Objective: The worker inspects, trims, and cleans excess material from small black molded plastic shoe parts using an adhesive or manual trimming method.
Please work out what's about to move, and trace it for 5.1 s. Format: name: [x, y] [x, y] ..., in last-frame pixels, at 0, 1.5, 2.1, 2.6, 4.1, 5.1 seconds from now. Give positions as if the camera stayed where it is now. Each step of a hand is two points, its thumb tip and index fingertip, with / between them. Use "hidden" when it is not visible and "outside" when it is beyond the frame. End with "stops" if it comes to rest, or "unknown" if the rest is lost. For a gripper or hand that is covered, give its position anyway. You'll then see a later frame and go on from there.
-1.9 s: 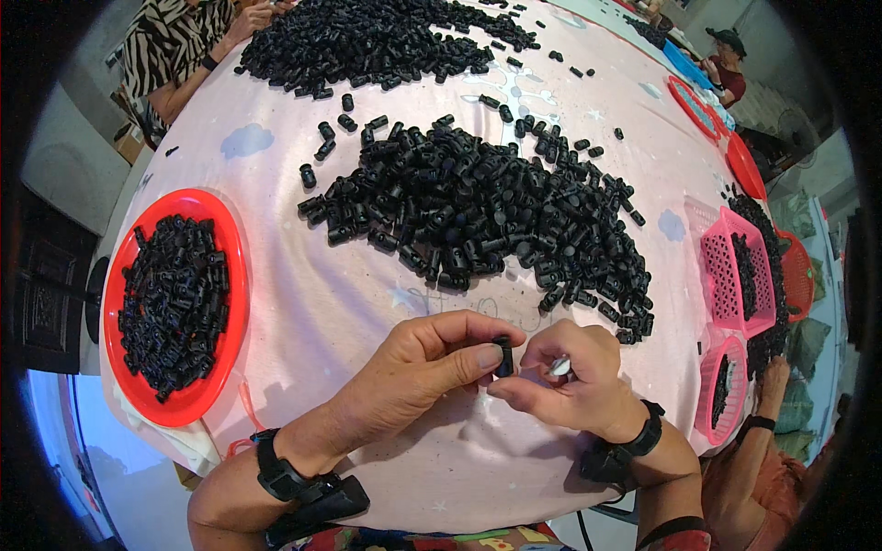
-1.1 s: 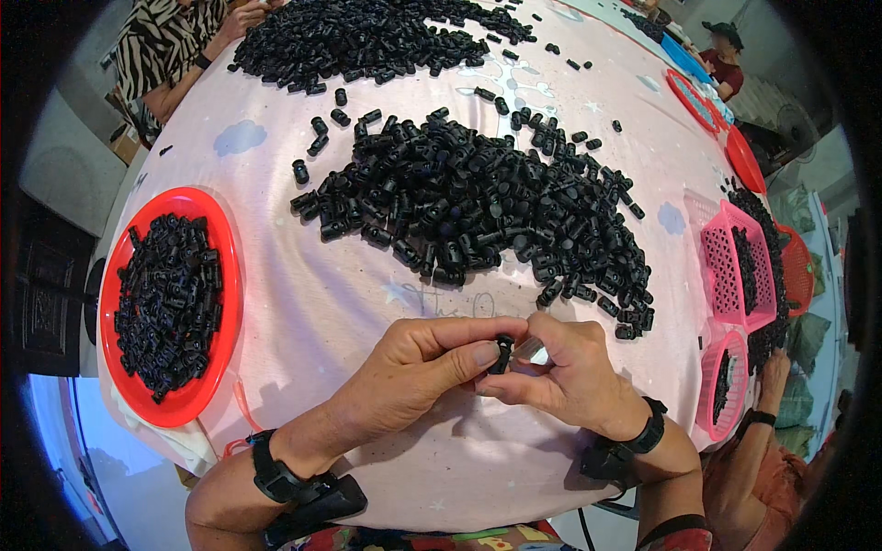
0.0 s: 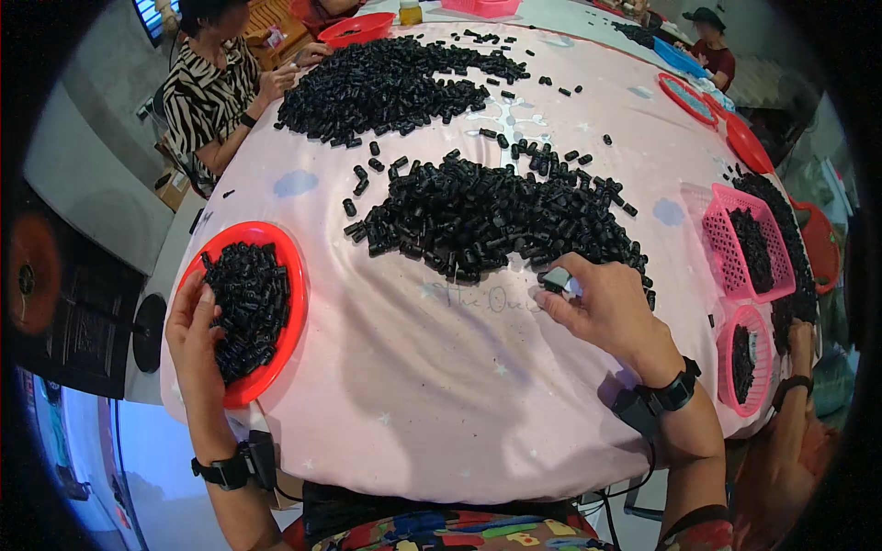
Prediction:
small metal trimming knife: [562, 281] [567, 323] [565, 323] [564, 320] [562, 321] [545, 331]
small black molded plastic part: [550, 285] [508, 318] stops
left hand: [207, 290]/[205, 274] [503, 326]/[521, 325] [509, 330]/[524, 330] [497, 325]/[520, 333] [504, 331]/[524, 337] [501, 323]/[522, 325]
right hand: [555, 293]/[563, 274] [522, 355]/[517, 311] [528, 343]/[519, 318] [531, 336]/[514, 316] [527, 336]/[514, 317] [507, 370]/[535, 335]

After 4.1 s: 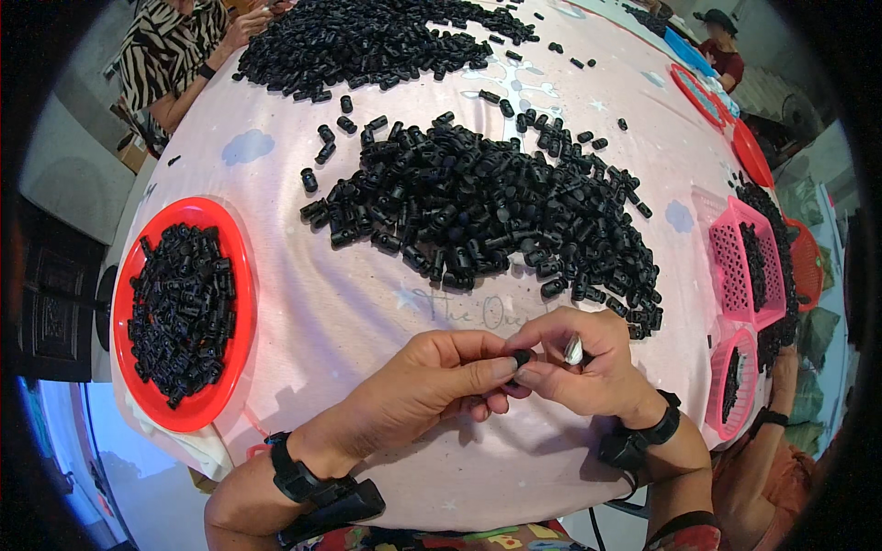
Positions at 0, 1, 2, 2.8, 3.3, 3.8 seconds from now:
small metal trimming knife: [573, 351] [548, 356] stops
right hand: [530, 365]/[517, 341] [503, 402]/[535, 357] [500, 403]/[541, 360] [500, 400]/[542, 360] [501, 402]/[542, 360] [501, 408]/[543, 360]

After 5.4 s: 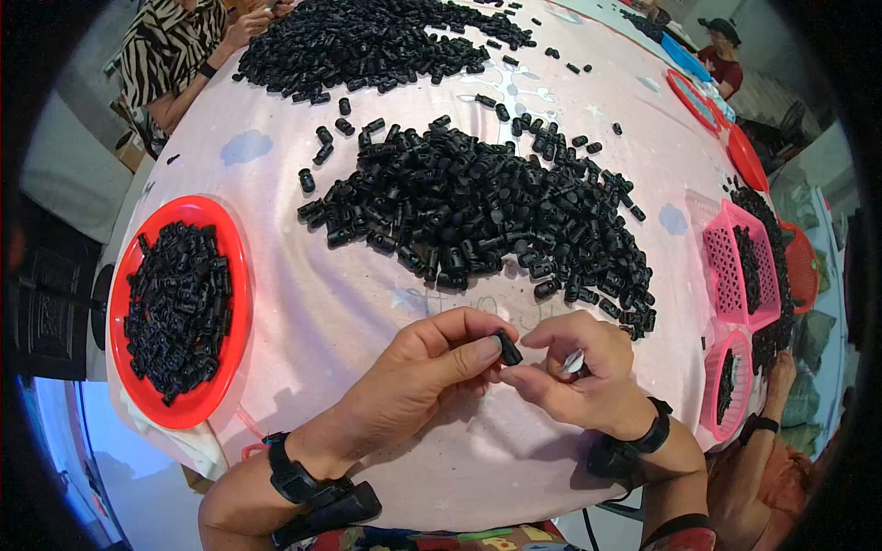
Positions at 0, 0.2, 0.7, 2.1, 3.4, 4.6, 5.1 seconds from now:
small metal trimming knife: [573, 364] [568, 376] [566, 370] [539, 357] [564, 363] [573, 374] [573, 389]
small black molded plastic part: [507, 349] [509, 352] [507, 352] [508, 360] [503, 367] [510, 357] [509, 353]
right hand: [510, 376]/[529, 342] [507, 381]/[513, 337] [503, 387]/[536, 364] [494, 399]/[534, 361] [527, 375]/[511, 342] [513, 382]/[515, 346] [515, 376]/[518, 352]

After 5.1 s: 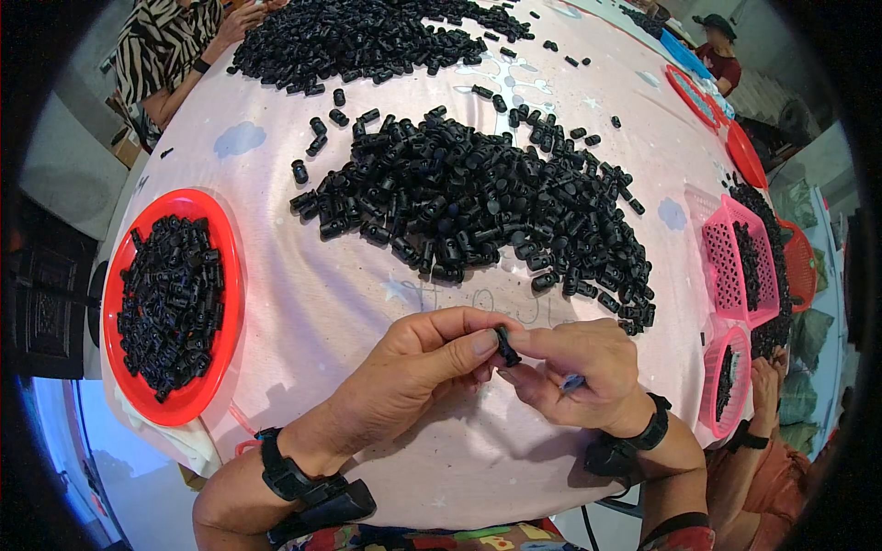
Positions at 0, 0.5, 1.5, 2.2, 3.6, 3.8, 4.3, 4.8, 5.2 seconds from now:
small metal trimming knife: [572, 384] [569, 381] [536, 352] [535, 352] [532, 356] [532, 358] [561, 360] [559, 359] [566, 353]
left hand: [491, 338]/[513, 331] [490, 337]/[514, 328] [494, 345]/[516, 334] [498, 349]/[516, 336] [498, 352]/[516, 339] [498, 349]/[516, 337] [498, 339]/[515, 328] [499, 356]/[511, 338] [497, 356]/[514, 335]
right hand: [513, 371]/[515, 346] [504, 382]/[516, 359] [489, 397]/[523, 350] [490, 398]/[525, 354] [488, 400]/[522, 355] [488, 400]/[520, 362] [522, 364]/[509, 325] [529, 369]/[507, 335] [526, 355]/[510, 336]

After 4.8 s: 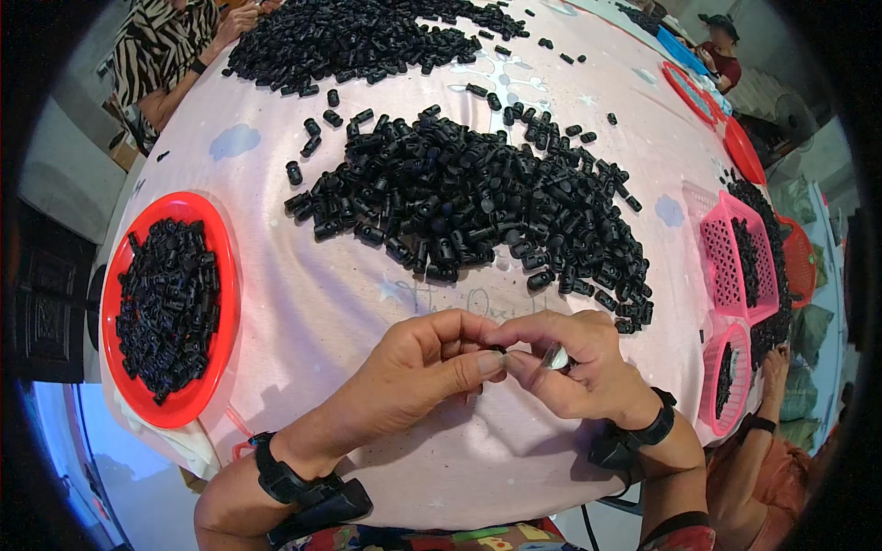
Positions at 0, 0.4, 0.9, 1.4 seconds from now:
small metal trimming knife: [555, 358] [563, 353] [572, 338] [569, 341]
right hand: [526, 369]/[503, 334] [522, 355]/[506, 335] [523, 342]/[512, 326] [527, 347]/[513, 331]

